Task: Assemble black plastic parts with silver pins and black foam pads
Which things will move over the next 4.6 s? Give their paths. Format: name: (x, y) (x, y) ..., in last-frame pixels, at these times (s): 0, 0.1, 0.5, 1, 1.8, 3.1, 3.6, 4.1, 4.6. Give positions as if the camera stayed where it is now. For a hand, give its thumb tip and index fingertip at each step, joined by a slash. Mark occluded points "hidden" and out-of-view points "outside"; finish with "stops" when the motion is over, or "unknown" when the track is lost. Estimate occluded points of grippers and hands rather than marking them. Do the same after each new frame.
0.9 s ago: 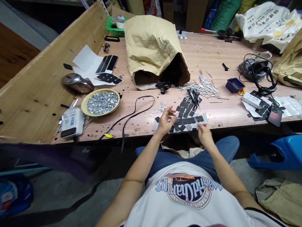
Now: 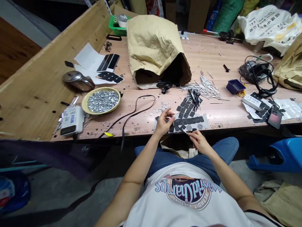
thin silver pin: (185, 132) (182, 140) (193, 98) hidden hidden hidden hidden hidden hidden
thin silver pin: hidden hidden hidden hidden (180, 113) (181, 118) (183, 121) (184, 115) (195, 120)
left hand: (174, 117)/(171, 109) (171, 116)/(168, 109) (159, 109)/(159, 108) (169, 103)/(167, 103) (178, 111)/(176, 111) (178, 114)/(175, 107) (181, 118)/(177, 108) (182, 110)/(178, 103) (161, 107)/(161, 106)
right hand: (189, 137)/(184, 135) (187, 144)/(182, 142) (198, 109)/(190, 108) (195, 107)/(190, 108) (182, 117)/(178, 116) (183, 121)/(180, 122) (182, 124)/(184, 125) (182, 117)/(185, 120) (193, 115)/(196, 118)

